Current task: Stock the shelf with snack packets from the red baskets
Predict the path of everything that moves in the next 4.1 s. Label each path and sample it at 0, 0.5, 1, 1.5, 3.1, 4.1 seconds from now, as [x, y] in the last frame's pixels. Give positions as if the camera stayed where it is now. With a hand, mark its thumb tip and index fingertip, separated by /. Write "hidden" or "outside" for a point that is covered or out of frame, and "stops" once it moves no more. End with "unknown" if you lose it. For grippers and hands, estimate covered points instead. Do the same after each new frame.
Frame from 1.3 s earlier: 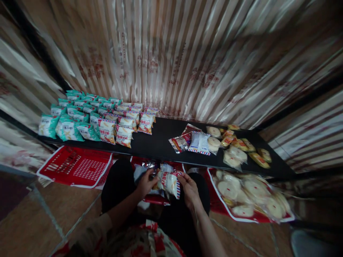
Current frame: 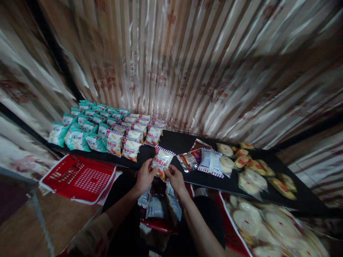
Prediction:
white snack packet with striped edges: [161, 162] [154, 143] [152, 141] stops
left hand: [156, 167]/[153, 160] [150, 162]/[150, 151] [148, 160]/[149, 148] [148, 158]/[150, 147] [150, 158]/[151, 147] [154, 180]/[159, 173]
right hand: [163, 168]/[163, 165] [156, 148]/[155, 146] [154, 146]/[155, 141] [153, 143]/[156, 139] [167, 128]/[162, 127] [163, 194]/[160, 193]

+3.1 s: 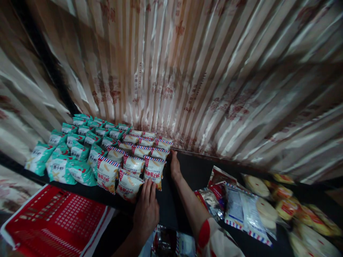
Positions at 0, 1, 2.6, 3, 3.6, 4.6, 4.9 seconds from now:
white snack packet with striped edges: hidden hidden outside outside outside [153, 188] [151, 186]
left hand: [152, 200]/[155, 183] [158, 246]/[167, 231] outside/[154, 246] outside outside [144, 230]/[145, 205] [141, 227]/[145, 205]
right hand: [175, 152]/[168, 149] outside outside outside outside [153, 201]/[157, 188] [150, 197]/[155, 186]

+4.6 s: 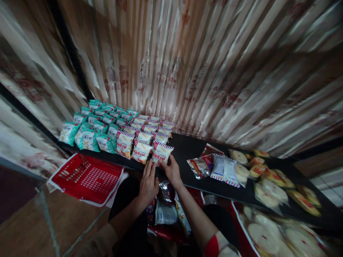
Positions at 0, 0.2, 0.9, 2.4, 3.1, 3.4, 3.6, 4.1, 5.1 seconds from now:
white snack packet with striped edges: hidden hidden hidden [166, 211] [169, 208] [178, 217] [183, 217] [187, 202] [201, 188]
left hand: [155, 178]/[156, 163] [153, 177]/[155, 163] [152, 177]/[156, 164] [161, 222]/[163, 203] [170, 196]/[165, 197] [175, 197]/[170, 196] [176, 198]/[174, 196] [175, 190]/[170, 193] [181, 195]/[173, 184]
right hand: [161, 160]/[164, 154] [159, 158]/[162, 153] [159, 159]/[165, 150] [174, 216]/[171, 206] [169, 215]/[169, 200] [181, 218]/[176, 208] [189, 217]/[181, 207] [207, 210]/[200, 202] [205, 195]/[202, 183]

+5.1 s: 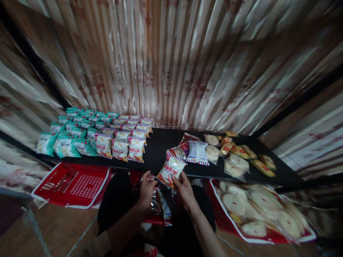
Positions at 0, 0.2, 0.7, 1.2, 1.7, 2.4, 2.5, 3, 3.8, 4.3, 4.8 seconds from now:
white snack packet with striped edges: [171, 170] [168, 165] [166, 152] [166, 132] [162, 127] stops
white snack packet with striped edges: [198, 153] [198, 153] [198, 153] [198, 153] [198, 153] [198, 153] [198, 153] [198, 153] [193, 158] [181, 171] [173, 173]
left hand: [157, 180]/[151, 172] [160, 171]/[157, 170] [158, 158]/[157, 155] [163, 138]/[163, 133] [162, 131]/[162, 128] [161, 131]/[161, 129] [161, 131]/[161, 129] [171, 144]/[173, 140] [172, 172]/[176, 160] [169, 176]/[181, 166] [162, 177]/[171, 166]
right hand: [173, 175]/[174, 166] [170, 168]/[172, 161] [165, 153]/[168, 150] [166, 133]/[166, 132] [163, 127]/[164, 126] [162, 127]/[164, 126] [162, 128]/[165, 126] [188, 139]/[188, 134] [198, 161]/[202, 153] [187, 171]/[188, 161] [183, 169]/[179, 165]

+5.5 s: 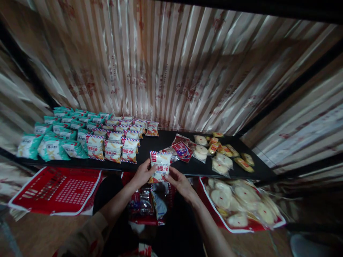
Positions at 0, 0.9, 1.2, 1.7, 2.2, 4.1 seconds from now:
white snack packet with striped edges: [160, 166] [157, 140] [154, 136] [152, 134] [151, 134] [150, 131]
left hand: [157, 166]/[157, 163] [153, 150]/[153, 144] [152, 145]/[151, 140] [150, 144]/[150, 139] [151, 146]/[152, 141] [155, 179]/[156, 183]
right hand: [166, 176]/[162, 167] [157, 142]/[157, 145] [155, 138]/[155, 140] [154, 136]/[157, 132] [156, 140]/[158, 137] [159, 191]/[161, 180]

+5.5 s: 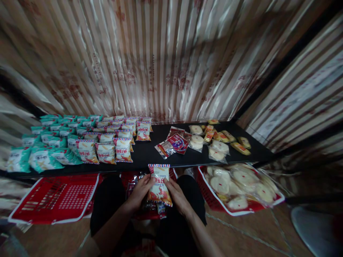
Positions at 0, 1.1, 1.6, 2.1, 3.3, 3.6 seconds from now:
white snack packet with striped edges: [159, 184] [149, 142] [142, 135] stops
left hand: [157, 178]/[157, 176] [147, 162]/[145, 153] [144, 158]/[144, 148] [145, 153]/[146, 142] stops
right hand: [164, 179]/[159, 177] [150, 148]/[151, 145] [144, 140]/[146, 135] [145, 139]/[148, 134] [150, 129]/[153, 127] [150, 127]/[153, 124]

